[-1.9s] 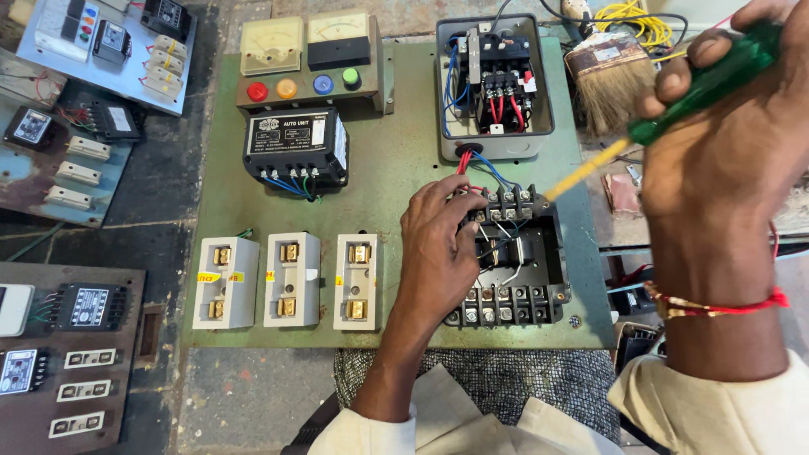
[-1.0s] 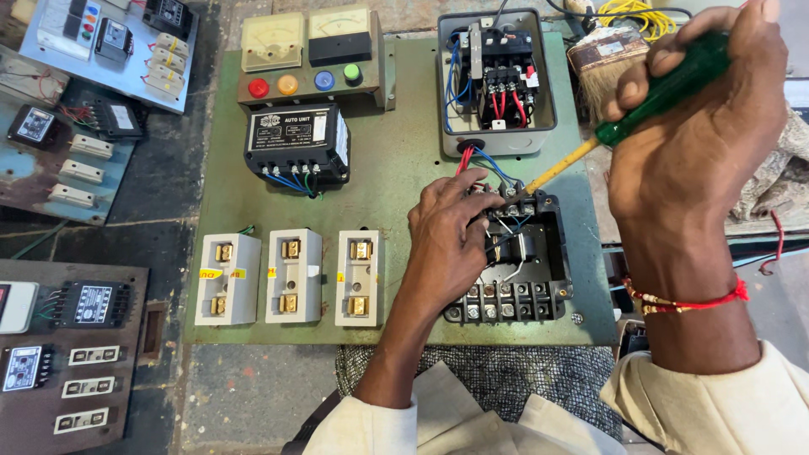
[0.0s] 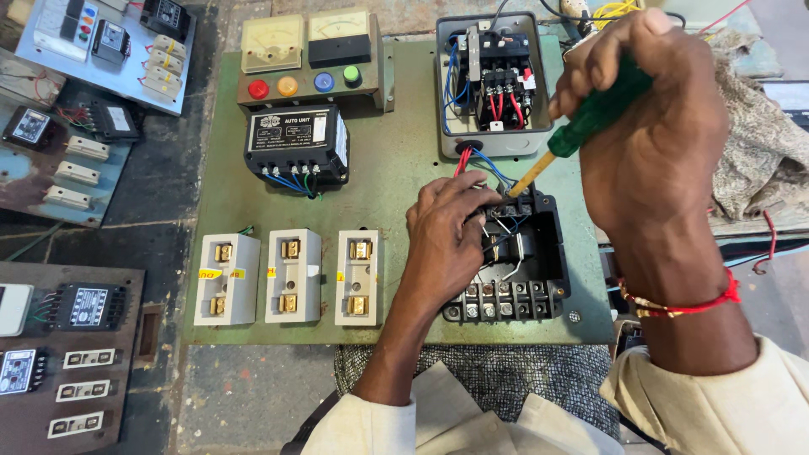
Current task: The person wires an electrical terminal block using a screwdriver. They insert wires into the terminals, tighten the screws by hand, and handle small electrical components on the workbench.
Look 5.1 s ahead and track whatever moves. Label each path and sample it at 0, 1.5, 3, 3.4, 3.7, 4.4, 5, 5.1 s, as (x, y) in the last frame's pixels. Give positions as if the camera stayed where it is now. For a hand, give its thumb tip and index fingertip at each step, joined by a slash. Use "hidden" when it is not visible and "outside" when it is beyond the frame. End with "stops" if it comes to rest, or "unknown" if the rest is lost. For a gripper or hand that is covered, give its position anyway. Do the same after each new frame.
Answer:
green-handled screwdriver: (564, 143) (568, 155) (566, 172) (564, 183) (564, 182) (565, 190) (616, 186) (635, 182)
left hand: (478, 226)/(498, 200) (508, 191)/(540, 175) (479, 216)/(490, 188) (475, 220)/(493, 185) (475, 223)/(492, 190) (480, 213)/(493, 186) (481, 218)/(492, 201) (481, 220)/(492, 203)
right hand: (700, 47)/(620, 130) (664, 5)/(572, 103) (571, 160)/(614, 124) (566, 170)/(592, 127) (564, 182)/(595, 148) (572, 192)/(595, 156) (622, 160)/(662, 133) (642, 157)/(692, 128)

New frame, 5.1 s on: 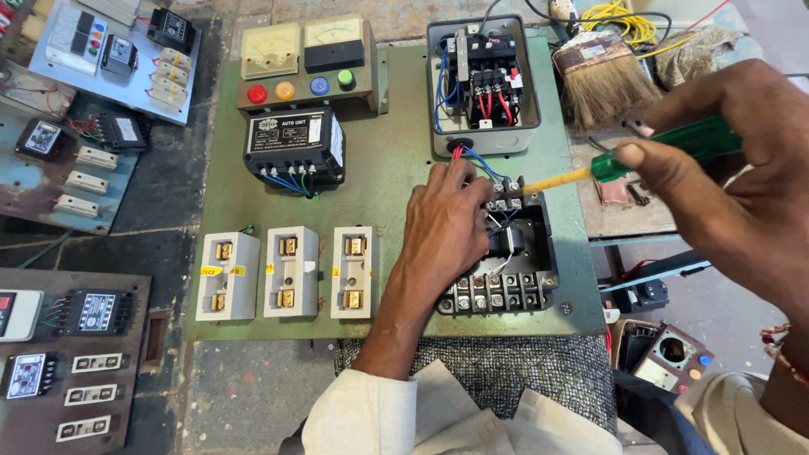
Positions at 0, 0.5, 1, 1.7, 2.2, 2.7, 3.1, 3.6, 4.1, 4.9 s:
green-handled screwdriver: (607, 168) (644, 159) (507, 154) (483, 179) stops
small reddish sandpaper piece: (613, 191) (613, 191) (613, 191) (613, 191) (613, 191) (607, 184) (611, 170) (625, 181) (548, 220) (540, 222)
small terminal screw: hidden (464, 191) (391, 199) hidden hidden hidden hidden hidden (422, 205) (422, 205)
left hand: (474, 217)/(485, 200) (462, 191)/(460, 184) (383, 205)/(387, 194) (404, 205)/(409, 189) (420, 196)/(425, 177) (467, 211)/(474, 193) (470, 215)/(482, 194) (528, 215)/(529, 182) (489, 226)/(490, 216) (514, 240)/(483, 235)
right hand: (618, 148)/(665, 119) (687, 143)/(724, 139) (530, 139)/(547, 133) (527, 180)/(528, 172) (636, 185)/(631, 171) (593, 200)/(610, 193) (618, 184)/(625, 182) (649, 192)/(638, 207) (556, 230)/(547, 224) (550, 225)/(540, 225)

